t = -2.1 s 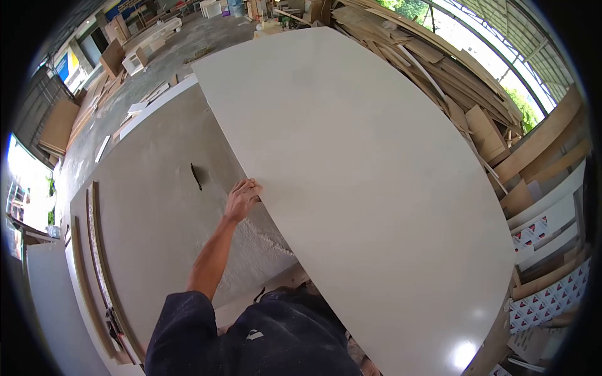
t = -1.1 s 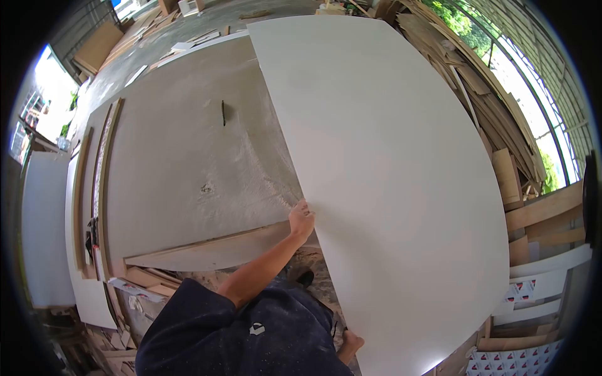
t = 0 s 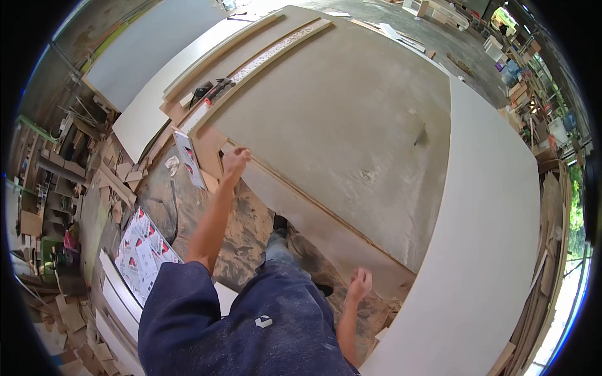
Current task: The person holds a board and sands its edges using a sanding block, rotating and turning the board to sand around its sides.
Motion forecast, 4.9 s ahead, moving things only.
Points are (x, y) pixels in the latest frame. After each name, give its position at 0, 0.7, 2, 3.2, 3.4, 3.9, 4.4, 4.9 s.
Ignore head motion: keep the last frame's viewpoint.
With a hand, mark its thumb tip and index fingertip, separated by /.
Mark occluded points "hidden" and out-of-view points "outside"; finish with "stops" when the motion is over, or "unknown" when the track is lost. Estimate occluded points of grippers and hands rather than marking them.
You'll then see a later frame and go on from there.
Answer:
large white board: (484, 230) (484, 230) (484, 230) (483, 228) (483, 222) (480, 218) (474, 222) (468, 229)
wooden sanding block with sandpaper: (193, 99) (200, 96) (418, 188) (469, 160) (479, 145) (478, 131) (469, 120) (464, 113)
left hand: (247, 151)/(249, 151) (205, 89)/(204, 85) (402, 176)/(402, 179) (460, 180)/(458, 161) (469, 167)/(471, 149) (468, 148)/(466, 131) (459, 132)/(452, 117) (457, 120)/(447, 107)
right hand: (361, 269)/(357, 270) (275, 144)/(281, 140) (497, 220)/(517, 195) (416, 313)/(413, 310) (419, 331)/(414, 326) (412, 322)/(409, 328) (401, 336)/(402, 339) (385, 367)/(390, 371)

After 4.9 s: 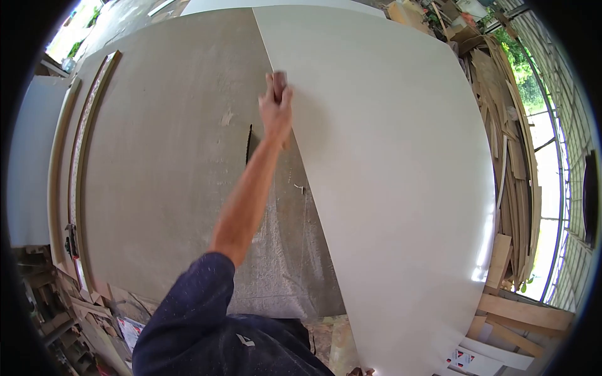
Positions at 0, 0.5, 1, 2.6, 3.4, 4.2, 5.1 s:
large white board: (395, 183) (401, 176) (394, 170) (347, 181) (355, 181) (357, 177) (357, 183)
wooden sanding block with sandpaper: (281, 102) (314, 204) (298, 232) (157, 155) (172, 175) (171, 172) (194, 202)
left hand: (294, 95)/(271, 80) (324, 204)/(297, 173) (308, 231)/(277, 205) (164, 151)/(140, 139) (175, 166)/(151, 153) (175, 163)/(150, 150) (193, 191)/(164, 172)
right hand: (355, 370)/(363, 369) (378, 352)/(376, 350) (342, 286)/(339, 280) (347, 335)/(344, 328) (351, 339)/(344, 336) (351, 333)/(347, 327) (353, 337)/(349, 330)

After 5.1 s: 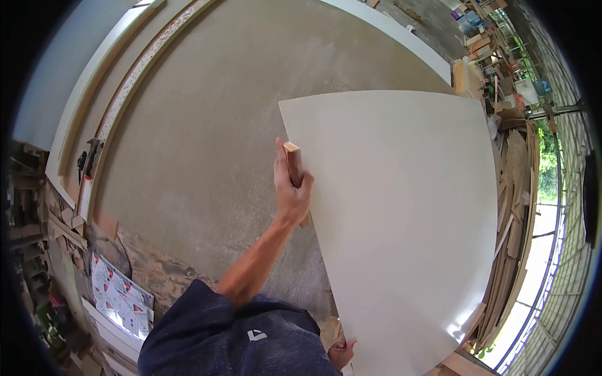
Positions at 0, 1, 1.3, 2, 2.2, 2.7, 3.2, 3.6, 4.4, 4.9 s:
large white board: (404, 211) (444, 230) (454, 253) (448, 276) (449, 284) (421, 295) (398, 300) (401, 307) (407, 297) (399, 294)
wooden sanding block with sandpaper: (296, 177) (378, 249) (392, 251) (398, 240) (405, 248) (381, 252) (369, 246) (397, 218) (380, 212) (355, 279)
left hand: (300, 167)/(274, 134) (381, 263)/(372, 232) (399, 247)/(394, 216) (412, 242)/(412, 222) (414, 251)/(417, 229) (395, 256)/(396, 238) (383, 249)/(388, 232) (409, 224)/(411, 207) (390, 214)/(393, 203) (374, 276)/(365, 249)
right hand: (359, 341)/(356, 334) (382, 296)/(378, 289) (392, 309)/(386, 299) (352, 362)/(351, 361) (362, 362)/(361, 359) (327, 349)/(327, 344) (276, 373)/(276, 367) (264, 358)/(263, 362) outside/(294, 375) (319, 369)/(318, 361)

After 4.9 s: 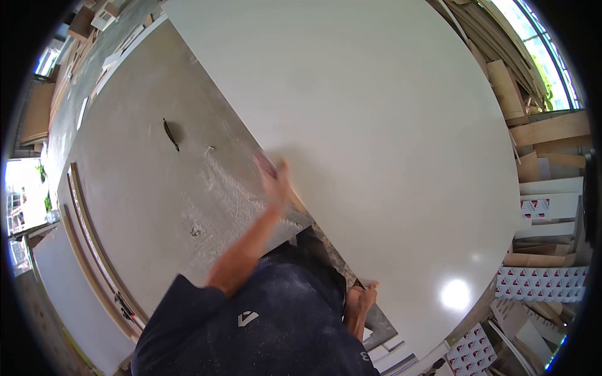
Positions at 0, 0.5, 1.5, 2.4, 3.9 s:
large white board: (372, 136) (381, 149) (405, 198) (435, 235) (437, 281)
wooden sanding block with sandpaper: (279, 181) (261, 144) (311, 220) (353, 276) (391, 338)
left hand: (285, 161)/(257, 154) (273, 132)/(247, 121) (319, 216)/(289, 194) (362, 266)/(333, 259) (398, 331)/(380, 327)
right hand: (380, 282)/(374, 275) (355, 260)/(352, 252) (422, 332)/(426, 337) (428, 336)/(419, 333) (421, 316)/(414, 313)

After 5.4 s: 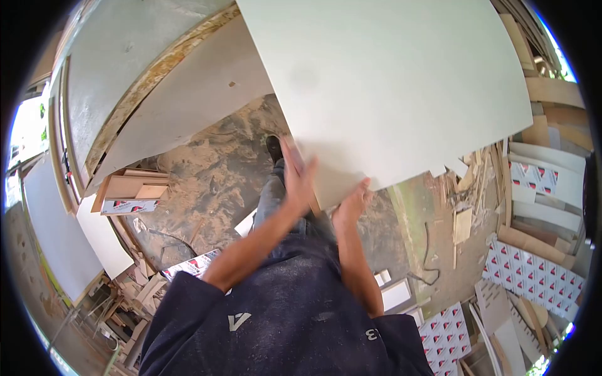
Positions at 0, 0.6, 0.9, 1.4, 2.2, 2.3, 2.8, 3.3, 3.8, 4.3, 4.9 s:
large white board: (386, 75) (366, 18) (362, 12) (376, 11) (441, 104) (441, 104) (430, 105) (403, 72) (404, 80) (396, 78) (409, 88)
wooden sanding block with sandpaper: (300, 171) (249, 29) (265, 79) (244, 72) (332, 224) (334, 225) (343, 233) (355, 196) (337, 204) (340, 200) (394, 182)
left hand: (316, 160)/(284, 138) (260, 17)/(233, 18) (275, 56)/(254, 50) (248, 50)/(233, 50) (340, 219)/(341, 180) (343, 225)/(346, 186) (334, 232)/(339, 211) (322, 171)/(322, 172) (331, 180)/(329, 182) (323, 177)/(319, 179) (324, 183)/(323, 185)
right hand: (368, 179)/(362, 177) (373, 182)/(368, 181) (372, 183)/(363, 184) (363, 183)/(364, 187) (344, 232)/(331, 208) (344, 233)/(338, 208) (347, 237)/(356, 220) (349, 190)/(376, 193) (332, 203)/(356, 204) (334, 197)/(360, 202) (396, 178)/(418, 183)

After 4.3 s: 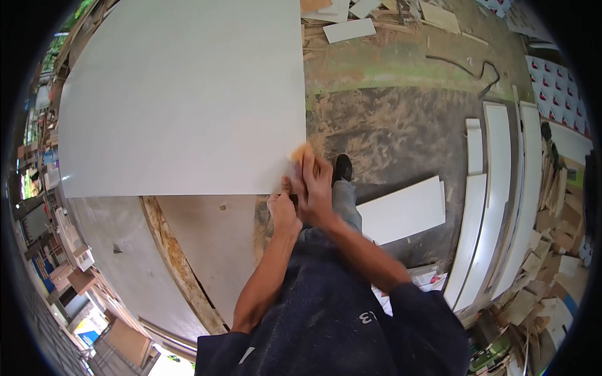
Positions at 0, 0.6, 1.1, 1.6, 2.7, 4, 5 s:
large white board: (188, 99) (188, 93) (185, 94) (181, 99) (171, 104) stops
wooden sanding block with sandpaper: (300, 172) (301, 105) (295, 98) (289, 100) (292, 74) (289, 79) (280, 65)
left hand: (283, 176)/(289, 178) (278, 182)/(286, 181) (274, 186)/(282, 187) (262, 201)/(274, 199) (255, 207)/(269, 205) (256, 200)/(266, 199) (256, 192)/(264, 189)
right hand: (298, 177)/(310, 152) (297, 102)/(308, 77) (291, 94)/(298, 71) (284, 98)/(292, 73) (283, 79)/(296, 58) (280, 74)/(290, 60) (274, 62)/(286, 44)

